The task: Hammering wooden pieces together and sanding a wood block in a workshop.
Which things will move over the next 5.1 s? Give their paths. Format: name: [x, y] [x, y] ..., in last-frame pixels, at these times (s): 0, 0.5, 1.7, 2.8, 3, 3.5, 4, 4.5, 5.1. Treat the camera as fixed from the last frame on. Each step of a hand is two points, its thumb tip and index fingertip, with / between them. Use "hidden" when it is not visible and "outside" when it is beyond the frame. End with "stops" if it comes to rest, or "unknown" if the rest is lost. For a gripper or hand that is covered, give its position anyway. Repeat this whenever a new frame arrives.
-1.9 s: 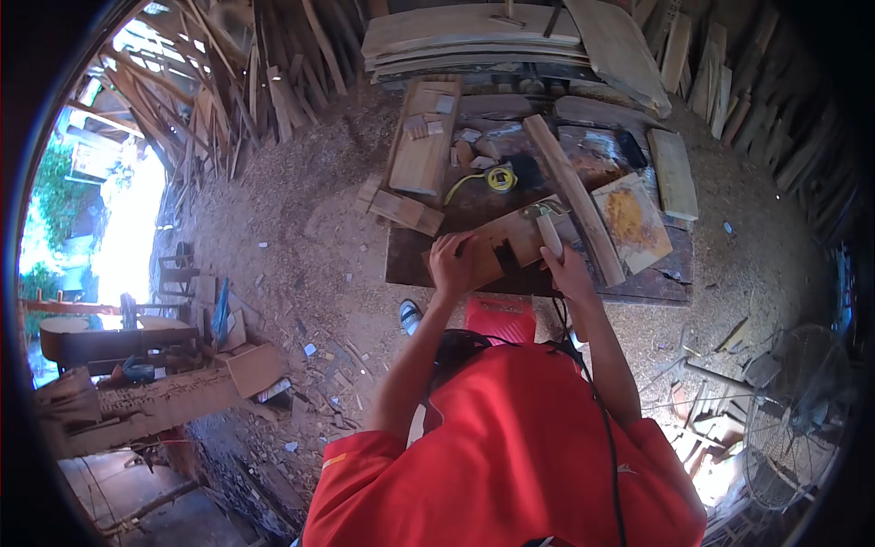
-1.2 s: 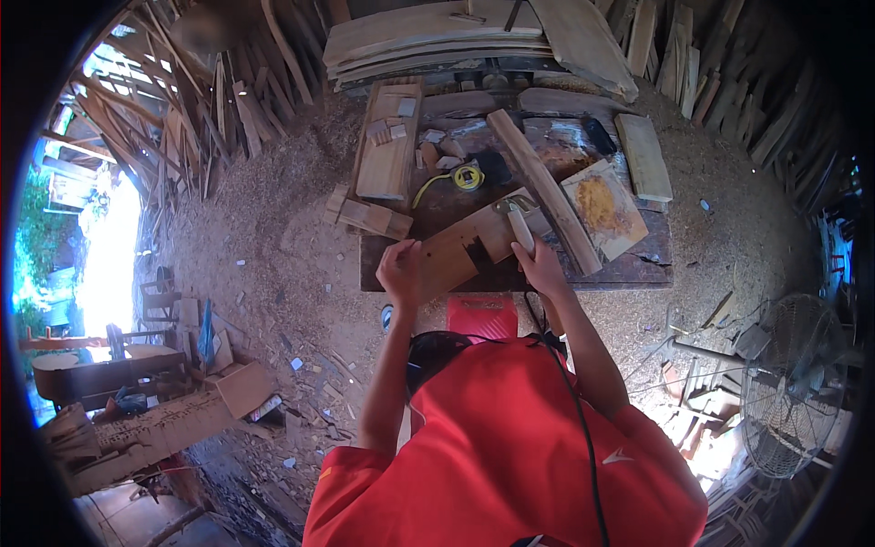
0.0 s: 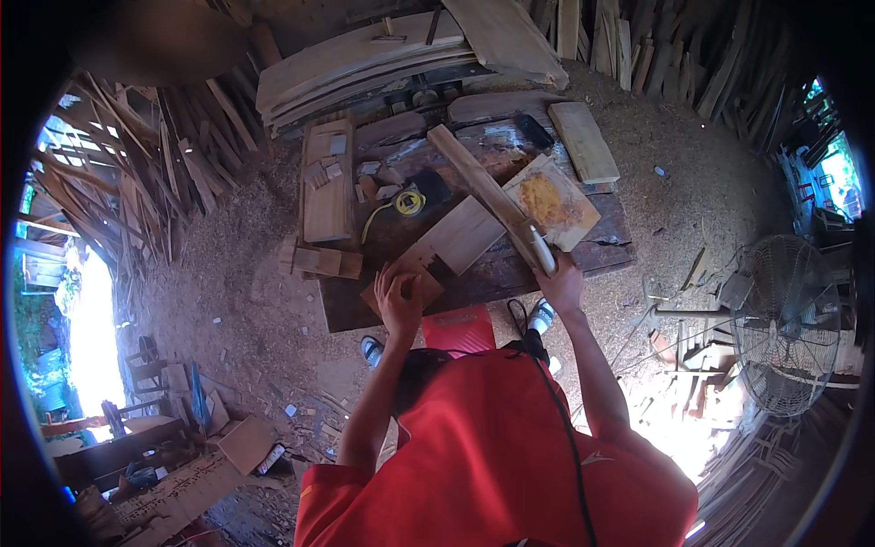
claw hammer with wooden handle: [544, 257] [608, 254] [597, 271] [541, 250] [534, 247] [519, 239] [511, 235] stops
long narrow wooden beam: [491, 194] [505, 194] [449, 312] [433, 296] [431, 295] [423, 293] [415, 291] stops
wide notched wooden board: [435, 256] [451, 242] [448, 210] stops
short wooden piece with cross blocks: [323, 261] [323, 261] [323, 261] [323, 261] [323, 261] [305, 272] [311, 272] stops
left hand: [417, 279]/[410, 278] [443, 262]/[437, 261] [364, 322]/[376, 319] [380, 321]/[386, 326] [339, 332]/[344, 329] [316, 264]/[321, 268] [318, 261]/[324, 266] [408, 287]/[408, 282] [420, 285]/[420, 278]
right hand: [536, 269]/[552, 251] [582, 245]/[592, 248] [570, 306]/[582, 281] [531, 277]/[536, 257] [529, 272]/[532, 252] [517, 263]/[520, 243] [507, 260]/[514, 237] stops

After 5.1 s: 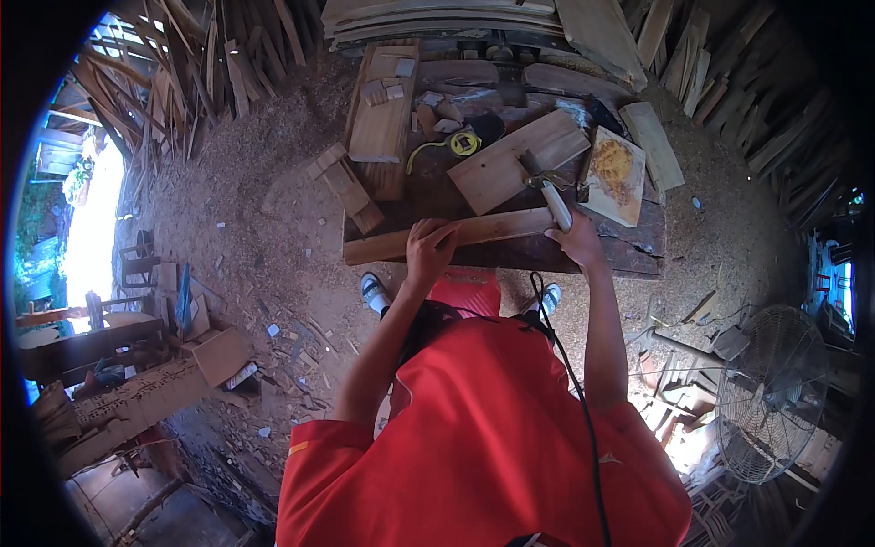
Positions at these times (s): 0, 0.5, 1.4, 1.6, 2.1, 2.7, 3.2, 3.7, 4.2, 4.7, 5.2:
claw hammer with wooden handle: [558, 211] [547, 221] [496, 243] [497, 239] [503, 240] [502, 239] [497, 242] stops
left hand: [454, 231]/[457, 224] [453, 233]/[443, 202] [455, 234]/[446, 206] [457, 236]/[445, 208] [449, 250]/[440, 223] [458, 237]/[451, 226] [456, 233]/[453, 228] [456, 233]/[453, 228] [456, 235]/[452, 227] [460, 248]/[448, 221] [460, 247]/[448, 221]
right hand: [547, 233]/[559, 219] [533, 230]/[547, 218] [490, 256]/[502, 239] stops

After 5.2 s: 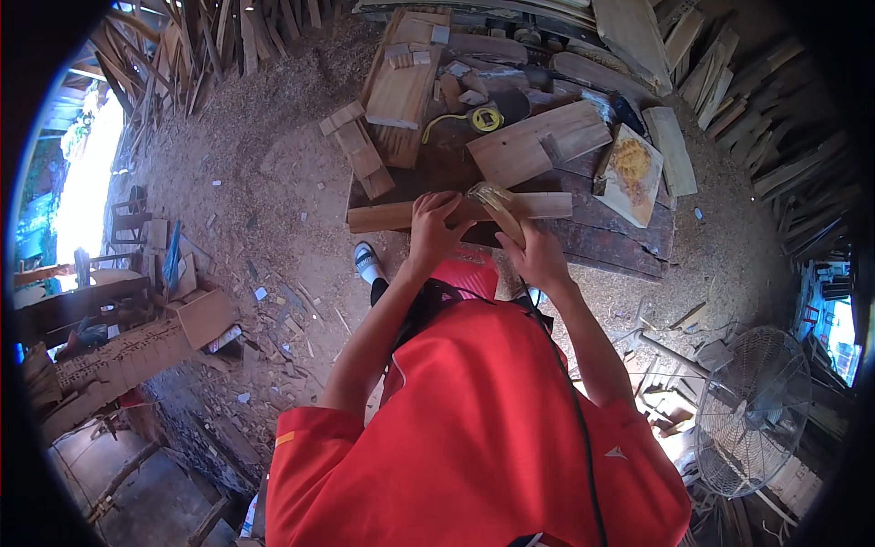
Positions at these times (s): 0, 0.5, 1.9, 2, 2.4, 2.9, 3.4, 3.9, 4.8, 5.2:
claw hammer with wooden handle: [509, 223] [507, 226] [540, 188] [534, 206] [509, 204] [501, 206] [498, 204] [522, 220] [564, 190] [563, 187]
left hand: [470, 224]/[461, 195] [470, 225]/[461, 195] [478, 226]/[465, 193] [478, 226]/[466, 193] [467, 225]/[454, 192] [468, 225]/[452, 198] [470, 225]/[451, 197] [471, 228]/[451, 196] [472, 204]/[468, 200] [495, 188]/[496, 183]
right hand: [500, 237]/[513, 221] [501, 238]/[512, 225] [533, 181]/[532, 184] [522, 212]/[527, 201] [502, 220]/[510, 198] [479, 204]/[478, 196] [497, 215]/[497, 197] [506, 223]/[513, 197] [551, 186]/[554, 177] [548, 185]/[549, 175]

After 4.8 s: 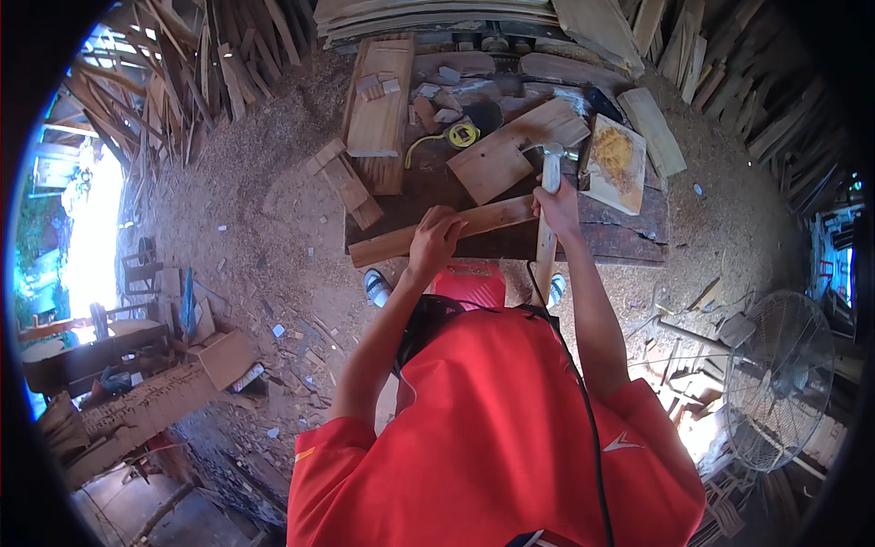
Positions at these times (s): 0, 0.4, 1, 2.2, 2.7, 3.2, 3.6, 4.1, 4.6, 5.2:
claw hammer with wooden handle: [550, 191] [548, 188] [589, 188] [598, 268] [592, 265] [587, 260] [581, 245] [564, 222] [562, 220] [571, 227]
left hand: [460, 220]/[456, 216] [479, 202]/[479, 196] [485, 207]/[485, 203] [527, 193]/[529, 188] [526, 195]/[529, 190] [530, 197]/[533, 194] [533, 201]/[538, 189] [532, 201]/[527, 166] [532, 201]/[524, 168] [527, 219]/[520, 191]
right hand: [536, 189]/[538, 180] [533, 188]/[533, 179] [581, 178]/[580, 155] [590, 269]/[587, 272] [583, 264]/[581, 271] [576, 263]/[575, 265] [571, 251]/[574, 249] [553, 225]/[558, 225] [551, 223]/[559, 220] [557, 229]/[565, 225]

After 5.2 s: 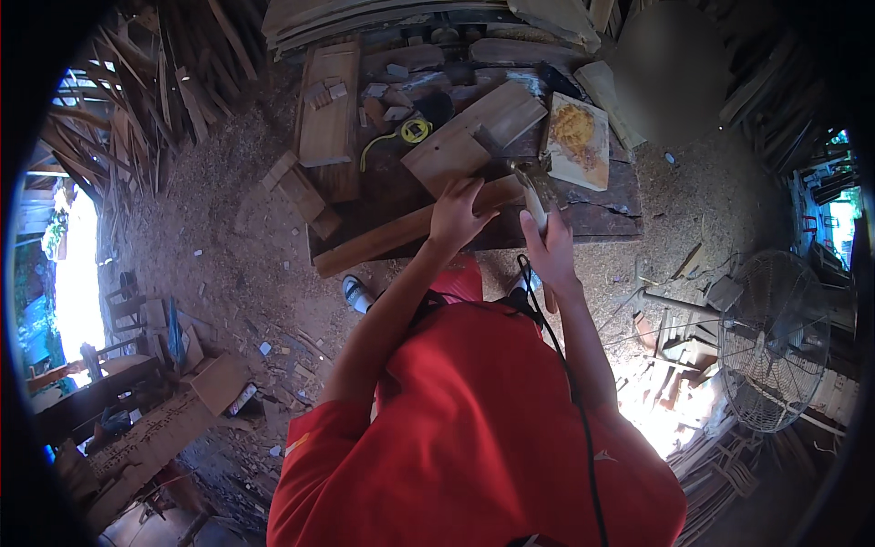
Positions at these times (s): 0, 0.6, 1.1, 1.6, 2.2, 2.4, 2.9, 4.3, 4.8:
claw hammer with wooden handle: [536, 211] [529, 215] [538, 215] [547, 224] [558, 237] [557, 238] [543, 229] [518, 218] [517, 217]
left hand: [491, 207]/[481, 179] [489, 213]/[481, 185] [496, 208]/[484, 184] [507, 186]/[505, 181] [488, 177]/[491, 172] [491, 185]/[493, 182] [491, 195]/[496, 191] [491, 198]/[489, 171] [492, 199]/[489, 173]
right hand: [522, 215]/[530, 209] [517, 222]/[527, 221] [522, 220]/[531, 221] [535, 225]/[539, 226] [547, 237]/[547, 243] [545, 238]/[547, 243] [533, 231]/[541, 227] [507, 226]/[519, 221] [508, 224]/[521, 217]

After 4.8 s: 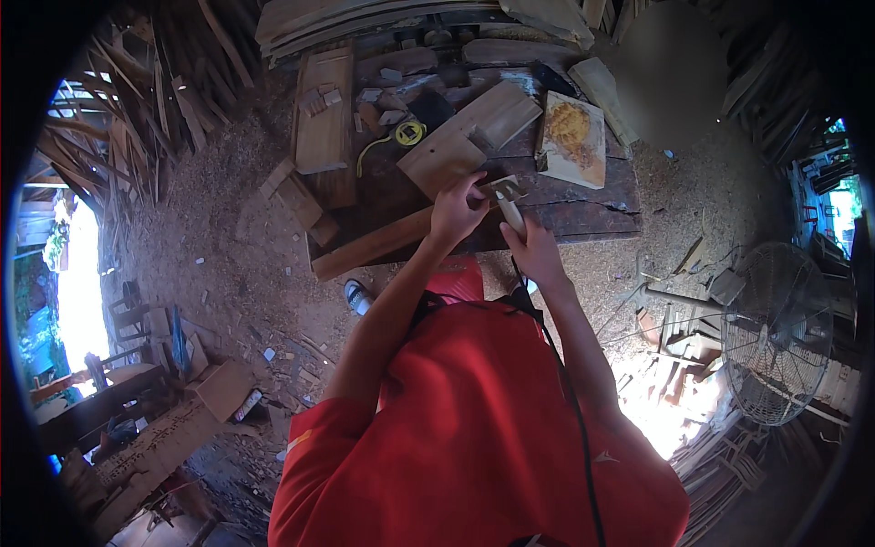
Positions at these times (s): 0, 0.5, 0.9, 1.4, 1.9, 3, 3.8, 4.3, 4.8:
left hand: [487, 201]/[483, 175] [486, 199]/[480, 170] [486, 199]/[478, 163] [485, 198]/[473, 160] [485, 198]/[476, 164] [480, 217]/[465, 178] stops
right hand: [504, 225]/[517, 217] [503, 225]/[515, 216] [504, 224]/[516, 220] [502, 224]/[516, 223] [503, 222]/[517, 216] [501, 239]/[517, 233] stops

